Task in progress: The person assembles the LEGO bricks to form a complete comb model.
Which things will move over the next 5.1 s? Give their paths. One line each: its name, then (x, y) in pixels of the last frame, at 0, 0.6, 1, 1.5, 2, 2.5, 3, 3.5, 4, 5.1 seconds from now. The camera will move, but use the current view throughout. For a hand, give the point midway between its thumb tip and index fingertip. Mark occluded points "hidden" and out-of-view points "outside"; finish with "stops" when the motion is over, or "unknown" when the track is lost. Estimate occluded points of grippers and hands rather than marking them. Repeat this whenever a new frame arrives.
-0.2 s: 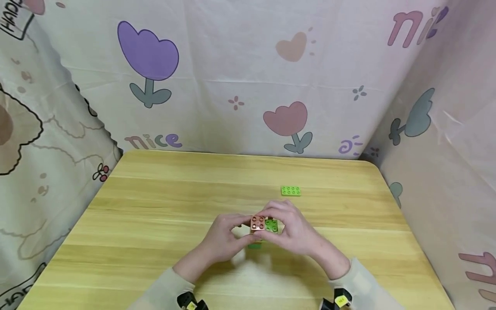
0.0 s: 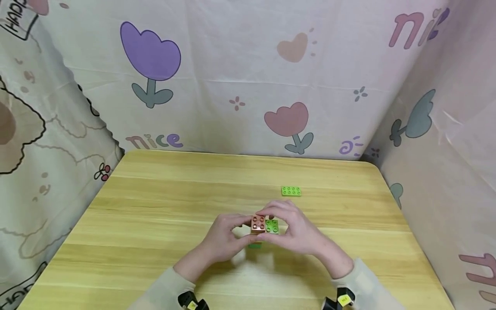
lime green 2x4 LEGO plate: (291, 191) (291, 191) (291, 191) (291, 191) (292, 191) (292, 190) (294, 188) (289, 194) (277, 207) (265, 223)
right hand: (252, 231) (265, 221) (284, 197) (288, 190) (288, 191) (288, 191) (290, 190) (285, 196) (272, 209) (261, 225)

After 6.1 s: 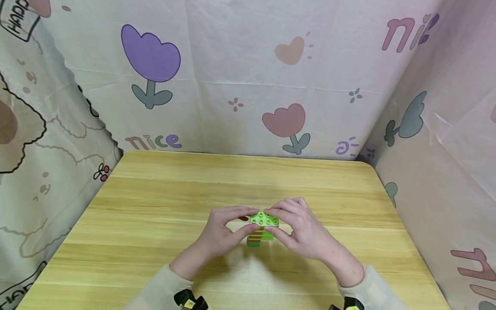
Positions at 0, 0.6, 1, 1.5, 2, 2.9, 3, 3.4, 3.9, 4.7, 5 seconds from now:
brown and green LEGO comb assembly: (260, 233) (259, 232) (259, 232) (260, 231) (260, 228) (260, 222) (259, 221) (259, 218) (258, 215) stops
lime green 2x4 LEGO plate: (264, 220) (264, 219) (265, 219) (264, 217) (264, 212) (263, 201) (263, 200) (263, 195) (262, 191) stops
left hand: (254, 223) (254, 223) (255, 223) (254, 221) (254, 217) (254, 203) (254, 202) (252, 197) (249, 207) (247, 215) (247, 213)
right hand: (259, 224) (257, 224) (258, 224) (258, 221) (260, 216) (266, 216) (266, 215) (264, 212) (263, 208) (263, 205) (262, 204)

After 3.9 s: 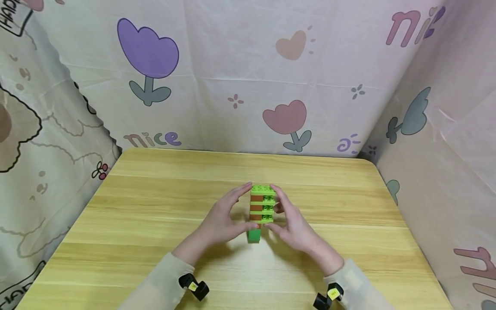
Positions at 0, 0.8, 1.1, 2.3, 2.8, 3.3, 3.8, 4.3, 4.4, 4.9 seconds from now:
brown and green LEGO comb assembly: (259, 214) (259, 211) (258, 211) (259, 208) (258, 208) (258, 207) stops
lime green 2x4 LEGO plate: (263, 190) (264, 187) (264, 186) (263, 182) stops
right hand: (264, 207) (264, 204) (262, 203) (262, 198) (262, 198) (262, 197) (262, 195) stops

